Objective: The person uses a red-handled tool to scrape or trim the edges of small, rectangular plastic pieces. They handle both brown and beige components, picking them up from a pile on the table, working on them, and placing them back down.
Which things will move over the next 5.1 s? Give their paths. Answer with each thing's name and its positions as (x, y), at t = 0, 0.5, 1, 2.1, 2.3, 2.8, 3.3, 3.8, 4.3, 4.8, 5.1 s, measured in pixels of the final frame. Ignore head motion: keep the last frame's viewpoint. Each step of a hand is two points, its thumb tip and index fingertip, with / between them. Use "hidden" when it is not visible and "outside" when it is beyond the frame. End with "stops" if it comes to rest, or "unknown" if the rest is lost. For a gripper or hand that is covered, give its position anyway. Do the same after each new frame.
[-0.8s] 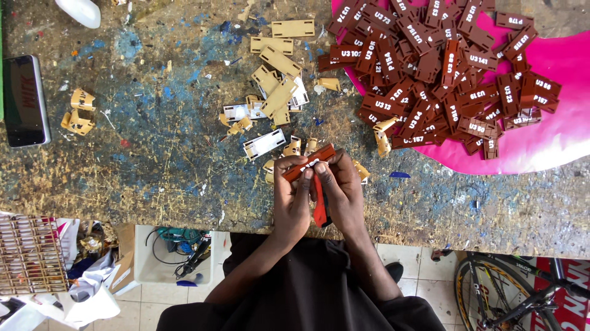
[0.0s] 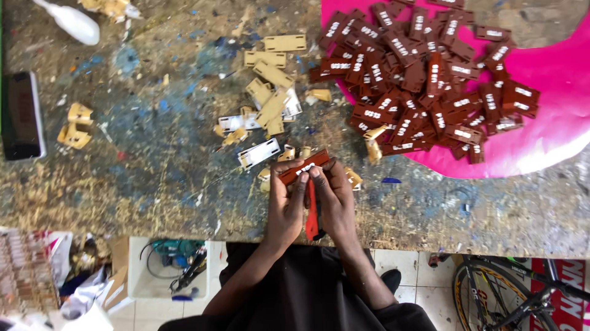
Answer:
brown plastic tag marked P 190: (304, 167) (279, 154) (290, 169) (300, 171) (300, 172) (295, 165) (278, 162) (284, 162) (283, 164) (260, 155) (243, 158)
red utility knife: (313, 210) (406, 171) hidden (439, 212) (487, 203) (339, 201) (307, 208) (307, 203) (307, 198) (307, 193) (305, 197)
brown plastic tag with white back: hidden outside outside (466, 180) (556, 169) outside hidden hidden hidden hidden hidden
left hand: (301, 175)/(299, 162) (282, 167)/(279, 153) (286, 176)/(290, 162) (298, 175)/(300, 161) (297, 177)/(300, 163) (292, 170)/(295, 155) (264, 172)/(271, 156) (272, 172)/(277, 159) (274, 174)/(277, 161) (252, 161)/(252, 150) (256, 167)/(237, 153)
right hand: (318, 170)/(315, 173) (374, 82)/(375, 85) (397, 2)/outside (456, 175)/(450, 184) (553, 187)/(537, 193) (352, 167)/(347, 167) (303, 170)/(294, 178) (297, 168)/(293, 182) (298, 172)/(295, 183) (281, 192)/(287, 197) (278, 196)/(278, 184)

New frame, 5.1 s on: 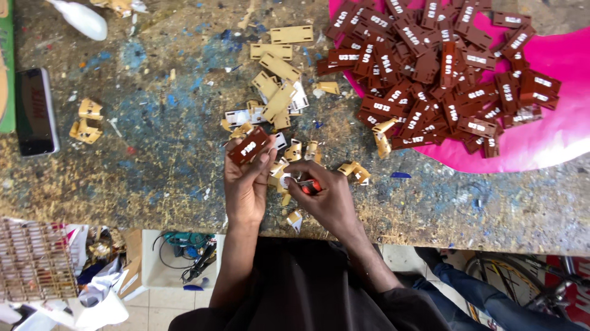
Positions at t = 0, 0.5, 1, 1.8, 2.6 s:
brown plastic tag marked P 190: (249, 147) (281, 148) (290, 153) (305, 155) (300, 153)
red utility knife: (311, 187) (331, 181) (321, 176) (329, 176) (336, 179)
left hand: (262, 156)/(243, 142) (288, 160)/(274, 143) (298, 164)/(289, 146) (306, 169)/(295, 160) (297, 158)/(289, 145)
right hand: (284, 185)/(283, 173) (307, 166)/(320, 155) (310, 152)/(318, 142) (321, 151)/(330, 143) (322, 155)/(339, 142)

